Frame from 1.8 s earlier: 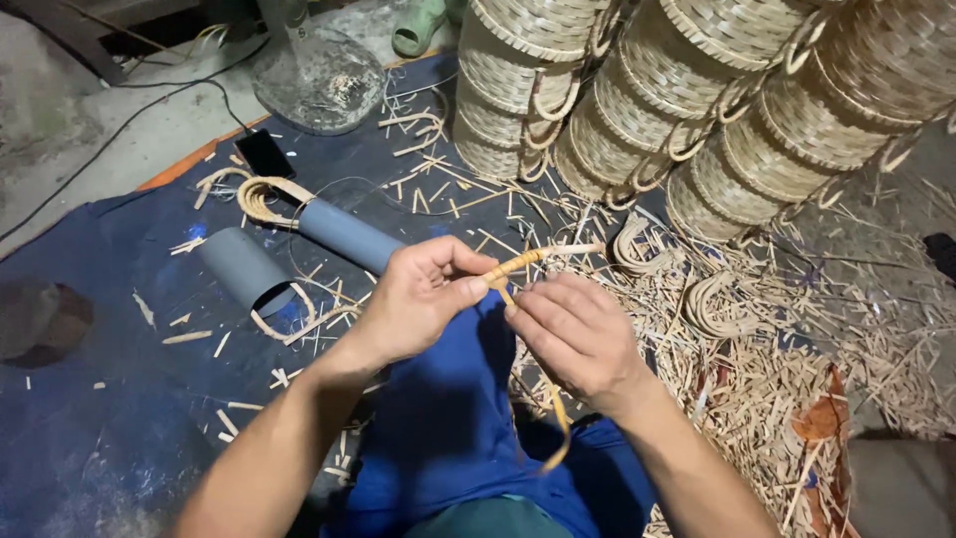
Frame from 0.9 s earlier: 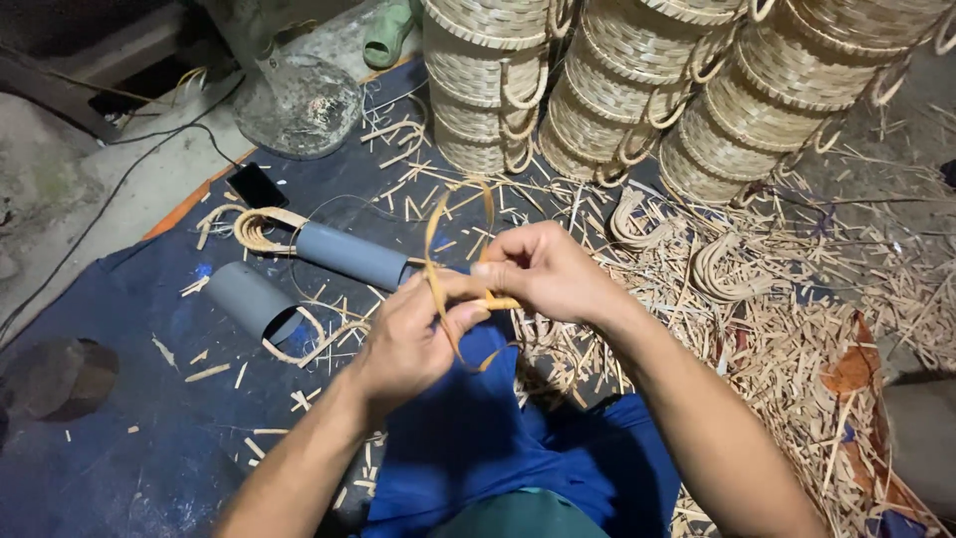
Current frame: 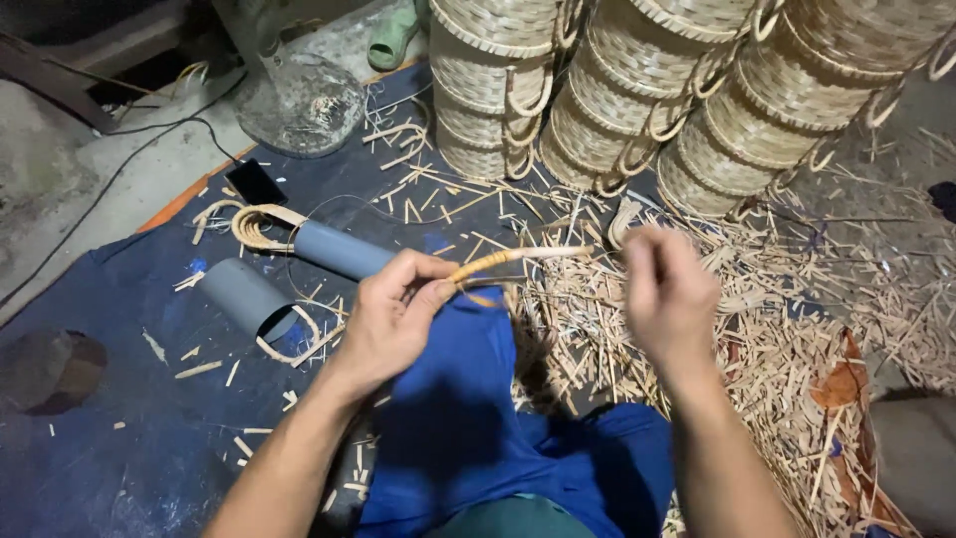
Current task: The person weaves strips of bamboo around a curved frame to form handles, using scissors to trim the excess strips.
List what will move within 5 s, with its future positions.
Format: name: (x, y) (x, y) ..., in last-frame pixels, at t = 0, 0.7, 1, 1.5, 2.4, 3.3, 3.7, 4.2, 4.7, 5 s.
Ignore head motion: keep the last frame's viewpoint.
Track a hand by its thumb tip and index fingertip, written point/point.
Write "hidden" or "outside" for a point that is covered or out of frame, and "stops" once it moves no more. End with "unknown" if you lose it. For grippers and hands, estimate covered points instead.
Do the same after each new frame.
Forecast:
U-shaped bamboo handle frame: (478, 266) (501, 320) (528, 332) (538, 350) (500, 326) (460, 342) (554, 328) (570, 322) (570, 327) (575, 318)
thin yellow bamboo strip: (475, 296) (475, 337) (512, 360) (520, 411) hidden (487, 368) (538, 347) (563, 348) (560, 346) (555, 343)
left hand: (447, 285)/(451, 271) (468, 336)/(490, 321) (499, 372)/(511, 354) (516, 385)/(540, 367) (518, 354)/(519, 337) (456, 366)/(480, 349) (531, 351)/(538, 330) (550, 351)/(553, 340) (546, 336)/(556, 320) (539, 315)/(553, 306)
right hand: (638, 248)/(636, 241) (478, 366)/(488, 366) (519, 390)/(515, 380) (527, 410)/(519, 395) (586, 374)/(586, 363) (502, 370)/(496, 385) (552, 358)/(544, 362) (578, 354)/(565, 362) (569, 362)/(555, 370) (559, 366)/(545, 377)

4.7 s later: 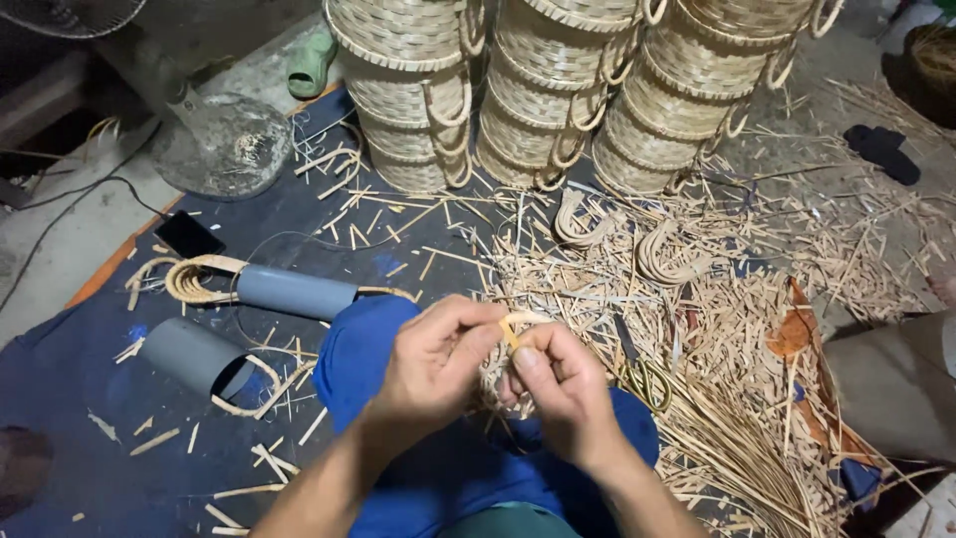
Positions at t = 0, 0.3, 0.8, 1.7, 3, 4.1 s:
U-shaped bamboo handle frame: (515, 318) (521, 309) (550, 346) (547, 349) (532, 308) (532, 325)
thin yellow bamboo strip: (511, 339) (508, 336) (544, 328) (534, 328) (519, 321) (524, 323)
left hand: (492, 332)/(501, 314) (485, 312)/(498, 300) (517, 345)/(527, 342) (519, 349)/(529, 343) (507, 318)/(518, 304) (516, 332)/(524, 325)
right hand: (523, 352)/(512, 362) (517, 357)/(505, 371) (550, 308)/(554, 310) (546, 305)/(545, 304) (526, 336)/(518, 327) (559, 338)/(549, 316)

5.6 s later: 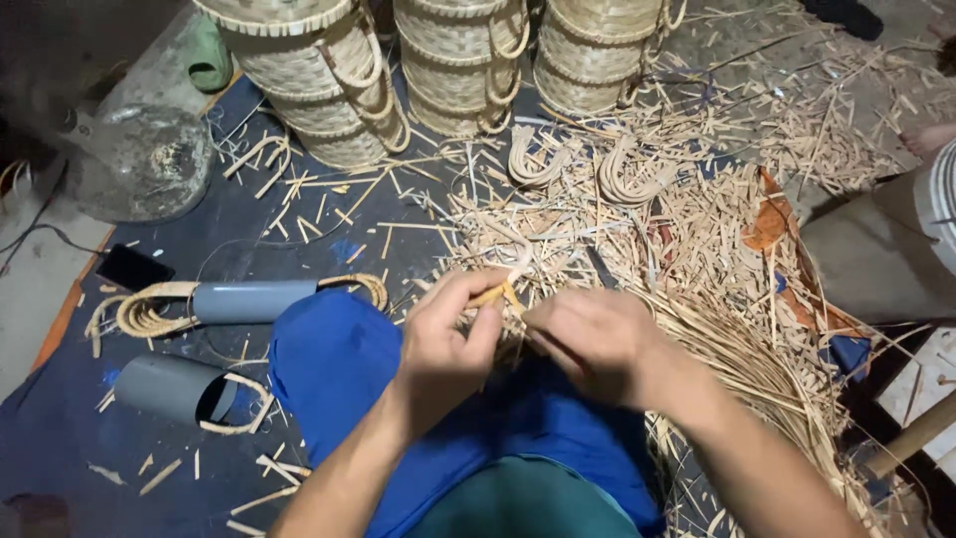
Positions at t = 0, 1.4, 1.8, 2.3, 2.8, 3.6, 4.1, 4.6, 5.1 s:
U-shaped bamboo handle frame: (497, 288) (523, 321) (486, 266) (521, 309) (499, 261) (511, 294) (496, 271) (509, 286) (491, 271)
thin yellow bamboo strip: (515, 302) (513, 285) (475, 303) (511, 276) (486, 295) (503, 272) (483, 311) (489, 296) (486, 312)
left hand: (492, 303)/(502, 279) (495, 315)/(503, 312) (459, 272)/(468, 261) (489, 309)/(499, 301) (467, 265)/(480, 255) (491, 302)/(489, 296) (470, 278)/(480, 265) (478, 294)/(489, 284) (463, 281)/(476, 269)
right hand: (538, 339)/(532, 324) (530, 264)/(524, 255) (498, 354)/(487, 351) (519, 246)/(515, 252) (503, 362)/(495, 354) (554, 261)/(536, 240) (514, 371)/(505, 360) (522, 295)/(513, 262) (505, 332)/(485, 331)

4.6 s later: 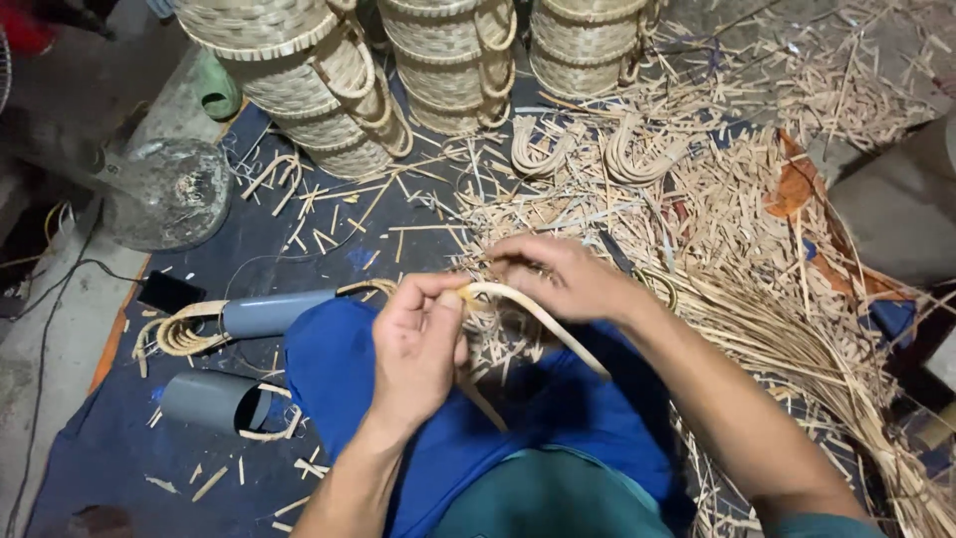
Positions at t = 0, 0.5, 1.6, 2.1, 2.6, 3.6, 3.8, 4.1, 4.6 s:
U-shaped bamboo handle frame: (485, 287) (469, 274) (483, 277) (296, 193) (321, 194) (464, 256) (467, 248) stops
thin yellow bamboo strip: (469, 299) (471, 315) (481, 303) (414, 250) (379, 247) (461, 282) (467, 284) (488, 292) (476, 285)
left hand: (455, 299)/(466, 288) (442, 287)/(454, 273) (457, 290)/(463, 276) (264, 228)/(269, 205) (284, 224)/(288, 198) (430, 276)/(437, 252) (441, 271)/(452, 249) (440, 266)/(449, 243) (442, 258)/(454, 237)
right hand: (503, 293)/(491, 262) (493, 332)/(475, 333) (498, 339)/(491, 315) (605, 317)/(595, 300) (874, 325)/(873, 289) (484, 307)/(474, 297) (493, 322)/(477, 315) (508, 324)/(513, 326) (517, 350)/(519, 343)

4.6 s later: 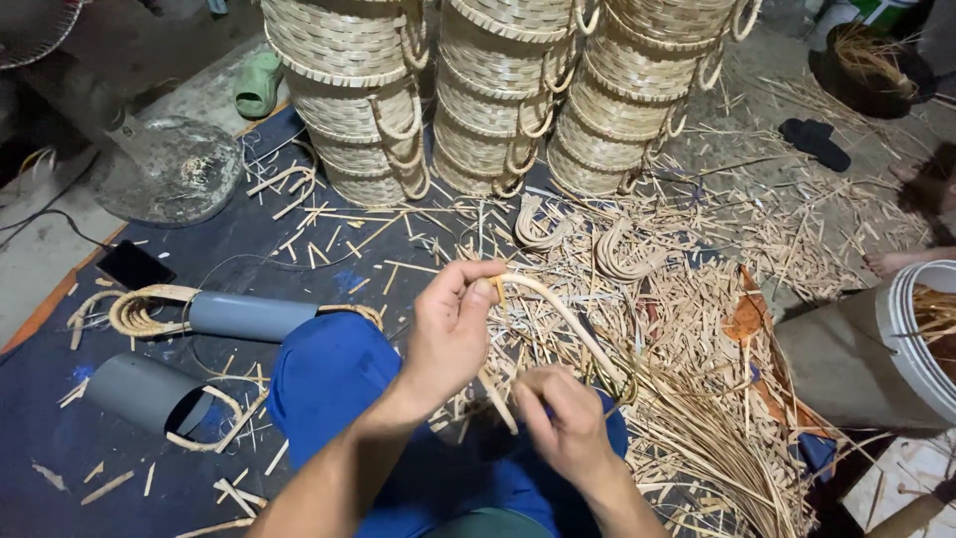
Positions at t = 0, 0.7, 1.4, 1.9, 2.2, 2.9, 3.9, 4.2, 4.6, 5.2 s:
U-shaped bamboo handle frame: (512, 278) (504, 272) (508, 281) (541, 339) (517, 313) (528, 339) (524, 323) (514, 329) (504, 340) (493, 312)
thin yellow bamboo strip: (505, 317) (493, 296) (507, 330) (538, 305) (520, 333) (534, 306) (515, 339) (505, 350) (500, 358) (491, 343)
left hand: (486, 283)/(500, 268) (478, 280)/(494, 265) (486, 289)/(501, 276) (513, 336)/(528, 325) (496, 312)/(508, 301) (511, 338)/(519, 335) (503, 328)/(517, 306) (500, 340)/(508, 318) (492, 363)/(490, 349) (475, 315)/(486, 309)
right hand: (523, 387)/(526, 382) (527, 368)/(516, 338) (518, 380)/(510, 373) (557, 273)/(551, 265) (549, 382)/(538, 357) (552, 282)/(542, 268) (520, 359)/(508, 347) (515, 351)/(504, 344) (512, 372)/(497, 357) (501, 377)/(494, 376)

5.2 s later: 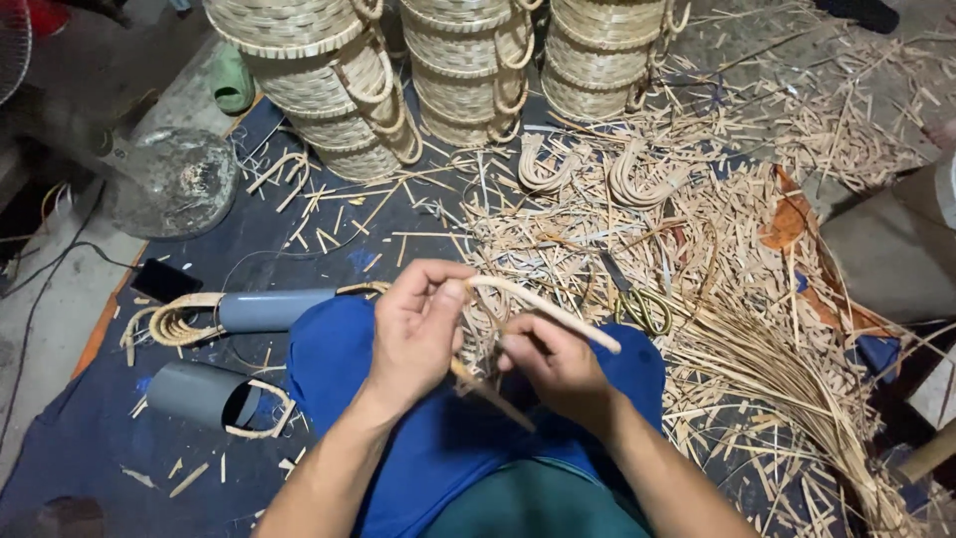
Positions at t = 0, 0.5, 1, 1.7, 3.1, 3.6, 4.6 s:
U-shaped bamboo handle frame: (481, 281) (504, 298) (500, 291) (497, 294) (522, 315) (501, 287) (520, 341)
thin yellow bamboo strip: (490, 311) (508, 295) (502, 315) (504, 300) (512, 332) (499, 310) (591, 399)
left hand: (462, 288)/(473, 279) (489, 308)/(495, 297) (476, 293)/(488, 283) (483, 301)/(495, 294) (501, 310)/(509, 311) (482, 293)/(486, 283) (495, 334)/(506, 327)
right hand: (510, 342)/(504, 342) (559, 301)/(538, 280) (516, 343)/(515, 336) (552, 326)/(529, 304) (523, 321)/(519, 317) (512, 355)/(510, 340) (544, 334)/(539, 339)

